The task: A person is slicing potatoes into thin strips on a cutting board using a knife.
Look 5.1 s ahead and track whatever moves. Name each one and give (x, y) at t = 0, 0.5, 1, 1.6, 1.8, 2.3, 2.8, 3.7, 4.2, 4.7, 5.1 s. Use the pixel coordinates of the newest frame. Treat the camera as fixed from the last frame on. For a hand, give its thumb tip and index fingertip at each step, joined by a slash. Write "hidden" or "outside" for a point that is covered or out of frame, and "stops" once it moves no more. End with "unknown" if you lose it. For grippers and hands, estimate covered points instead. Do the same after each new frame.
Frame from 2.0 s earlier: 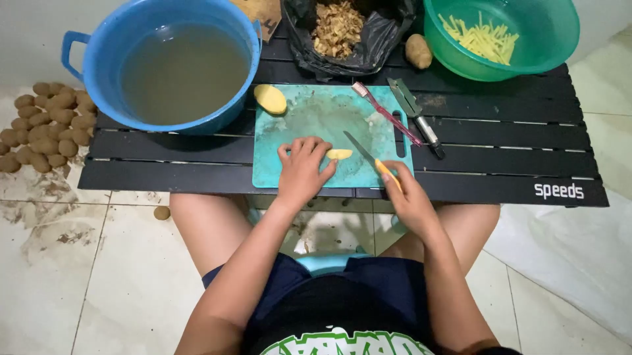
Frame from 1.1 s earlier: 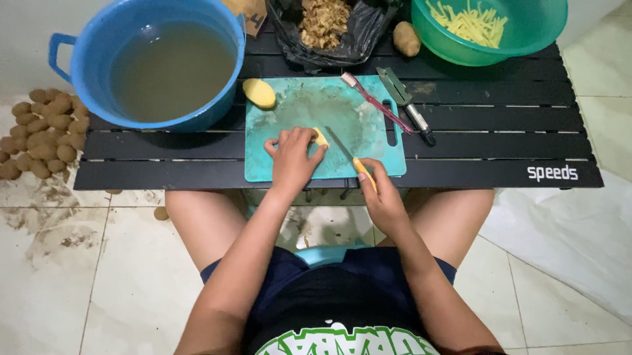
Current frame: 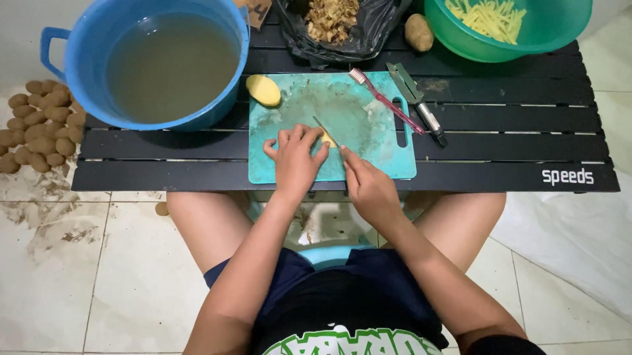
yellow-handled knife: (340, 148) (361, 173) (363, 172) (345, 164) (341, 157) (359, 176) (371, 173) (369, 148) (364, 149) (444, 77) (503, 41)
small potato slice: (327, 139) (327, 136) (328, 135) (327, 135) (328, 136) (328, 135) (329, 132) (323, 133) (323, 133) (414, 30) hidden
left hand: (325, 144)/(320, 136) (325, 144)/(320, 136) (325, 144)/(320, 138) (324, 143)/(319, 138) (323, 143)/(319, 139) (325, 143)/(318, 138) (323, 143)/(318, 138) (318, 138)/(317, 133) (314, 138)/(318, 130) (309, 139)/(309, 132) (308, 140)/(311, 134)
right hand: (347, 166)/(340, 151) (368, 192)/(361, 170) (368, 186)/(366, 168) (350, 184)/(346, 168) (348, 178)/(342, 159) (366, 198)/(362, 179) (382, 182)/(377, 168) (379, 148)/(372, 139) (376, 148)/(368, 139) (459, 85)/(454, 75) (494, 70)/(498, 43)

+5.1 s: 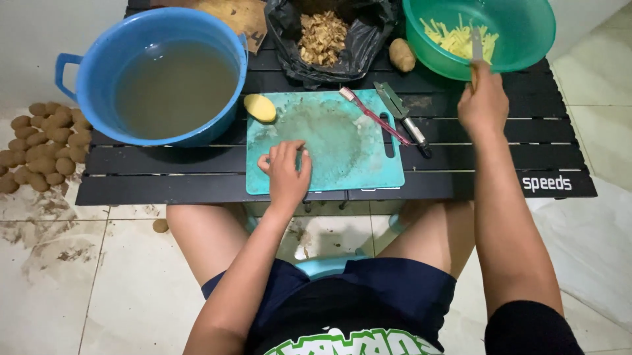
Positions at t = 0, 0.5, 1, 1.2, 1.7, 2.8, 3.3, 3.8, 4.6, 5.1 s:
yellow-handled knife: (477, 61) (430, 100) (375, 137) (377, 136) (377, 136) (378, 138) (375, 140) (368, 148) (345, 150) (342, 151)
peeled potato half: (260, 107) (260, 107) (263, 107) (268, 104) (287, 105) (325, 148) stops
left hand: (303, 153)/(306, 147) (302, 151)/(302, 146) (279, 124)/(255, 98) (284, 118)/(266, 97) (294, 122)/(293, 105) (326, 168)/(320, 131) (326, 153)/(325, 146) (329, 156)/(325, 135) (333, 163)/(317, 133) (333, 164)/(317, 134)
right hand: (471, 87)/(472, 63) (426, 125)/(431, 100) (372, 157)/(377, 137) (372, 157)/(379, 139) (373, 157)/(379, 139) (376, 156)/(383, 138) (379, 155)/(381, 140) (376, 166)/(376, 154) (350, 160)/(343, 154) (346, 159)/(341, 149)

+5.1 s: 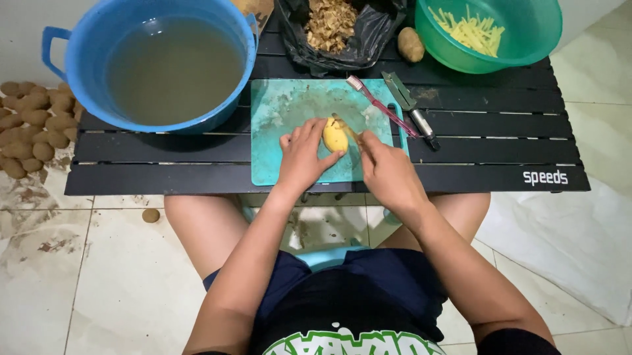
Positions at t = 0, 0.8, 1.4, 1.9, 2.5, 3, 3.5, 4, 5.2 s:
yellow-handled knife: (359, 142) (349, 141) (354, 148) (352, 152) (361, 174) (356, 159) (373, 168) (373, 158) (357, 149)
short oval potato slice: hidden hidden hidden hidden hidden hidden (355, 124) (357, 126) (372, 117)
right hand: (364, 151)/(356, 140) (353, 158)/(348, 145) (361, 172)/(355, 153) (354, 176)/(354, 155) (363, 193)/(364, 174) (357, 176)/(356, 156) (378, 176)/(375, 167) (378, 168)/(375, 158) (356, 162)/(362, 168)

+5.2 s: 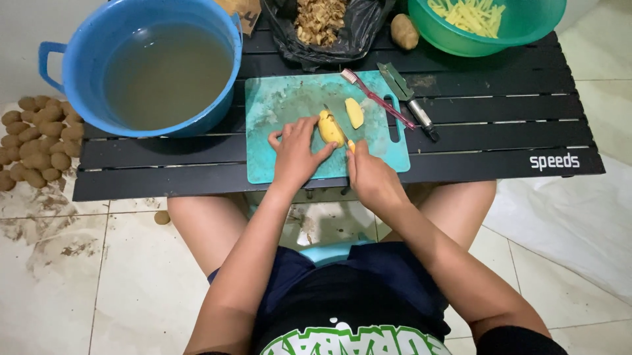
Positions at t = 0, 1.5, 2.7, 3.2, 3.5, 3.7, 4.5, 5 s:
yellow-handled knife: (350, 143) (349, 151) (353, 150) (349, 147) (349, 148) (346, 148) (350, 150) (366, 174)
right hand: (348, 156)/(357, 161) (350, 163)/(355, 165) (354, 164)/(357, 161) (350, 162)/(355, 155) (352, 165)/(357, 151) (352, 167)/(358, 151) (348, 163)/(356, 167) (363, 189)/(371, 184)

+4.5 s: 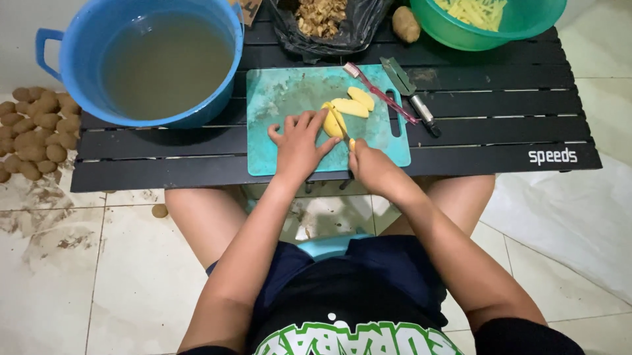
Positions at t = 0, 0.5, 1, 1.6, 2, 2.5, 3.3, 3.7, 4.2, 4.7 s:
yellow-handled knife: (351, 142) (367, 167) (372, 150) (350, 130) (369, 124) (346, 138) (345, 139) (345, 139) (347, 142) (353, 155)
long potato slice: hidden hidden (339, 107) (344, 111) (354, 112) stops
left hand: (335, 137)/(324, 112) (335, 137)/(324, 110) (336, 138)/(324, 111) (334, 139)/(322, 113) (335, 139)/(321, 113) (332, 135)/(320, 117) (324, 134)/(315, 121) (318, 135)/(314, 124) (322, 135)/(318, 126) (327, 137)/(319, 129)
right hand: (349, 155)/(357, 159) (363, 181)/(371, 177) (372, 162)/(374, 170) (352, 141)/(358, 143) (369, 139)/(371, 138) (349, 156)/(352, 155) (355, 161)/(356, 139) (355, 162)/(353, 143) (352, 160)/(355, 146) (356, 174)/(360, 161)

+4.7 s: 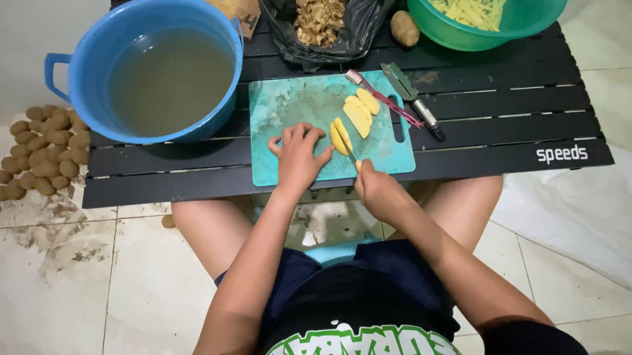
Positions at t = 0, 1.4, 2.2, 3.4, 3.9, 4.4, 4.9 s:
yellow-handled knife: (357, 163) (375, 175) (342, 153) (336, 156) (336, 157) (338, 163) (369, 155)
peeled potato half: (340, 137) (312, 129) (316, 138) (316, 139) (315, 139) (312, 141) (306, 144)
left hand: (330, 146)/(322, 139) (318, 135)/(308, 131) (316, 134)/(313, 141) (315, 133)/(313, 138) (314, 134)/(313, 138) (316, 144)/(305, 146) (305, 150)/(299, 150)
right hand: (360, 182)/(364, 168) (375, 189)/(381, 191) (348, 167)/(350, 166) (339, 168)/(343, 163) (336, 168)/(344, 170) (338, 175)/(347, 171) (371, 163)/(371, 174)

